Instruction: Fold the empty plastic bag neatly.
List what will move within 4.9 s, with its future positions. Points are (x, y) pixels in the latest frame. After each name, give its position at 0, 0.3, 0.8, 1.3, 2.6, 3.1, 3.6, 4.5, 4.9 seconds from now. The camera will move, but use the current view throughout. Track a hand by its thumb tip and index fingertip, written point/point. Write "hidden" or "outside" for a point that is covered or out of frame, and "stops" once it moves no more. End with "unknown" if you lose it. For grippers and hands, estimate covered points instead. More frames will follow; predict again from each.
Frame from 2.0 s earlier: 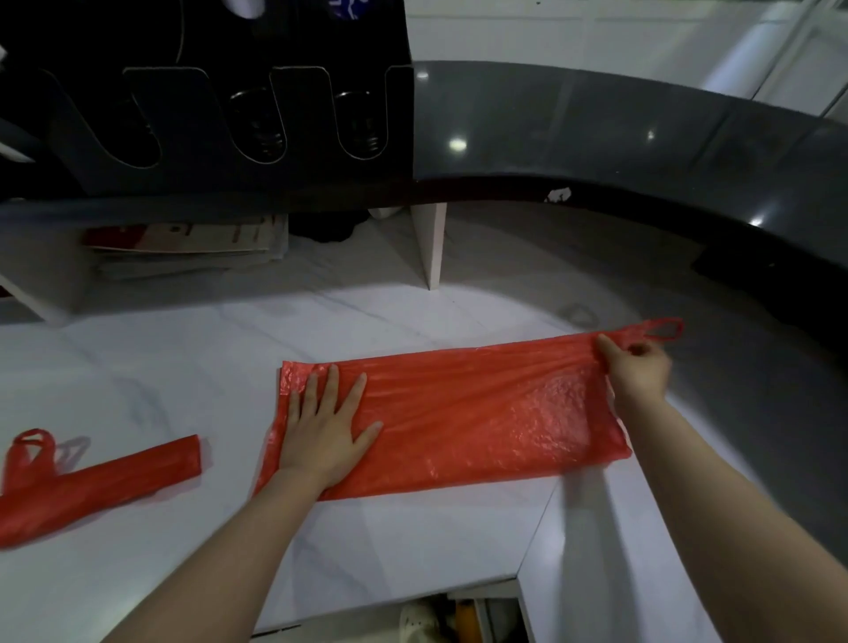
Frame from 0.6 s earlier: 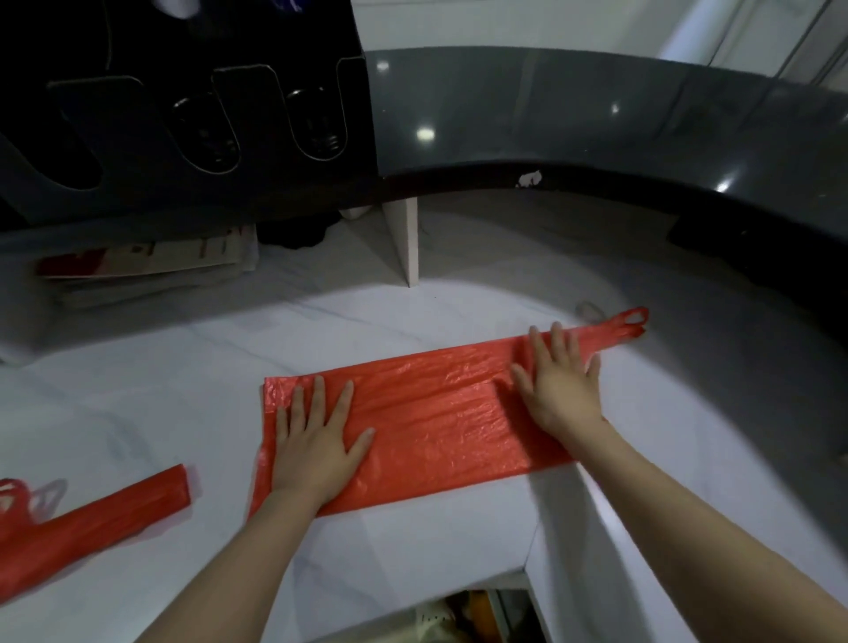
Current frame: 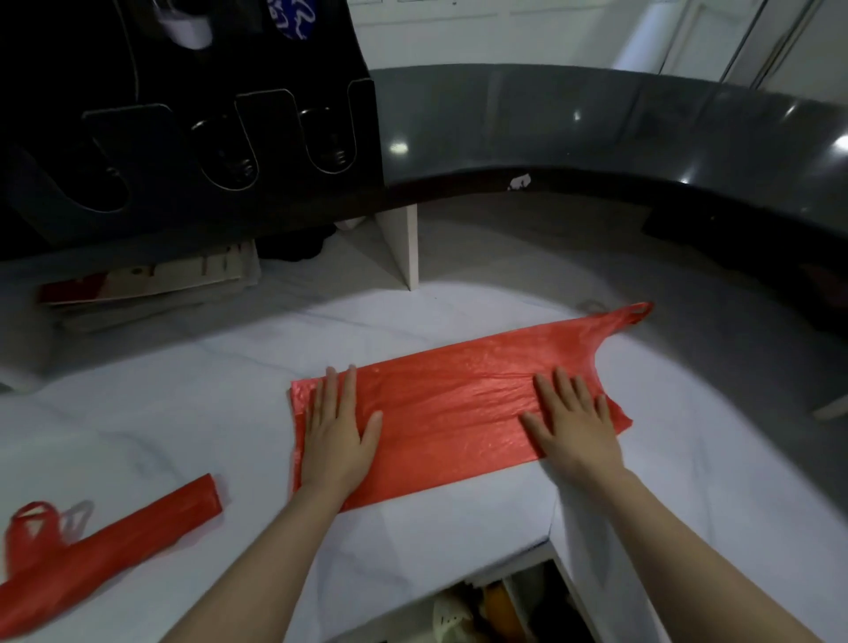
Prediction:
red plastic bag: (453, 414) (453, 421) (490, 427) (497, 428) (503, 430) (500, 421) (497, 410) stops
left hand: (377, 408)/(349, 364) (359, 454)/(349, 401) (385, 486)/(382, 440) (403, 573)/(424, 545) (441, 578)/(468, 539) (427, 567)/(451, 534) (438, 505)/(438, 501) (447, 506)/(431, 530) (488, 539)/(487, 483)
right hand: (524, 410)/(541, 370) (522, 412)/(542, 369) (507, 488)/(530, 454) (519, 505)/(538, 468) (595, 567)/(588, 542) (586, 534)/(581, 524) (593, 492)/(594, 512) (592, 483)/(590, 499) (544, 529)/(527, 468)

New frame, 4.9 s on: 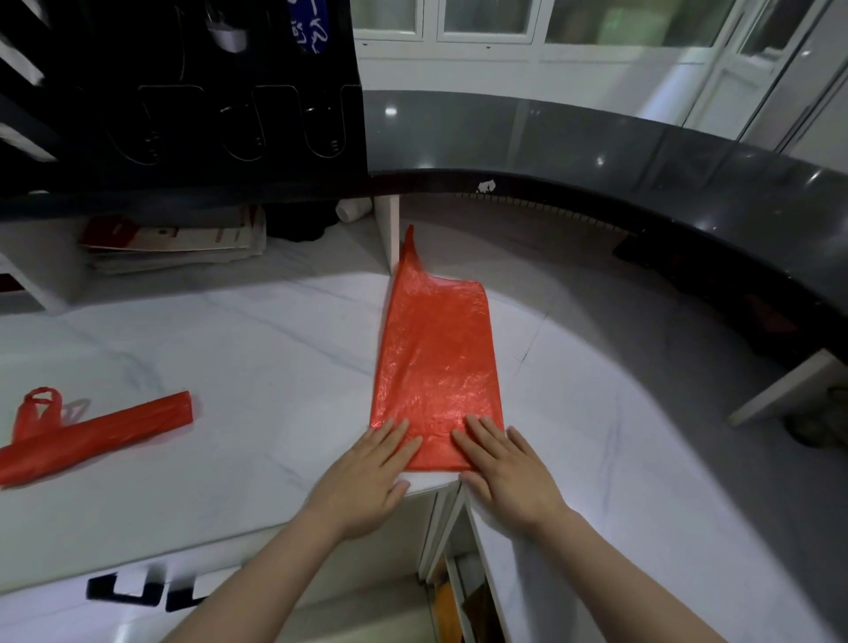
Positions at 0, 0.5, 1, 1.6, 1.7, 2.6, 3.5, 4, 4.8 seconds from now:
red plastic bag: (437, 371) (439, 372) (438, 394) (442, 387) (440, 387) (442, 376) (447, 379) (447, 377) (436, 407)
left hand: (408, 473)/(417, 429) (409, 487)/(399, 432) (394, 505)/(395, 457) (408, 489)/(407, 429) (404, 485)/(407, 436) (382, 434)/(376, 445) (429, 458)/(437, 414) (430, 465)/(431, 414) (375, 480)/(382, 455)
right hand: (456, 470)/(455, 424) (459, 481)/(462, 422) (476, 499)/(473, 445) (471, 485)/(489, 430) (473, 484)/(488, 430) (499, 441)/(497, 450) (474, 433)/(492, 394) (423, 470)/(445, 412) (475, 485)/(478, 479)

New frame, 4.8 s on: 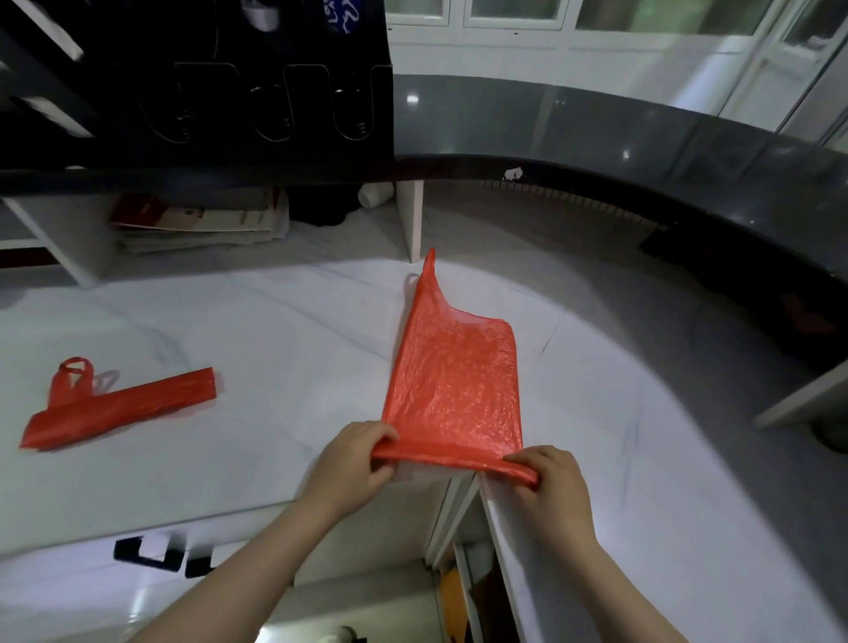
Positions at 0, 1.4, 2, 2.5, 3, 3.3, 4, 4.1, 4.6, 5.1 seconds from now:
red plastic bag: (454, 394) (446, 392) (448, 407) (445, 406) (438, 430) (440, 426) (441, 440) (436, 455) (440, 433) (440, 447)
left hand: (391, 462)/(399, 439) (435, 488)/(441, 419) (388, 435)/(381, 415) (425, 460)/(429, 409) (388, 477)/(401, 441) (386, 427)/(377, 392) (409, 487)/(420, 415) (393, 498)/(412, 444) (378, 440)/(387, 389) (416, 483)/(417, 430)
right hand: (491, 472)/(493, 467) (458, 475)/(474, 415) (508, 439)/(521, 423) (464, 465)/(478, 411) (486, 469)/(486, 459) (499, 438)/(511, 416) (463, 473)/(465, 423) (476, 473)/(468, 441) (485, 433)/(506, 393) (466, 470)/(467, 438)

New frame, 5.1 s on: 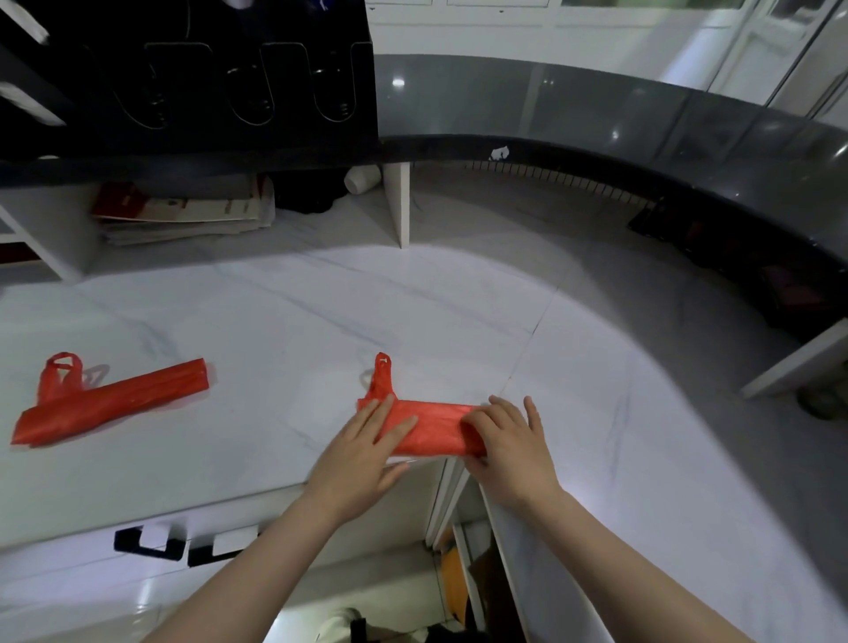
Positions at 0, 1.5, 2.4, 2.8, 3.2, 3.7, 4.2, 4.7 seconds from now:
red plastic bag: (435, 428) (376, 459) outside outside (56, 330) (302, 452) hidden hidden
red plastic bag: (109, 402) (109, 402) (109, 402) (129, 399) (234, 410) outside hidden hidden
left hand: (412, 465)/(412, 413) (333, 507)/(348, 450) outside outside (42, 379)/(26, 340) (275, 510)/(277, 447) outside unknown
right hand: (461, 449)/(461, 419) (419, 474)/(397, 442) (116, 409)/(111, 349) (103, 413)/(77, 385) (224, 405)/(209, 365) outside unknown

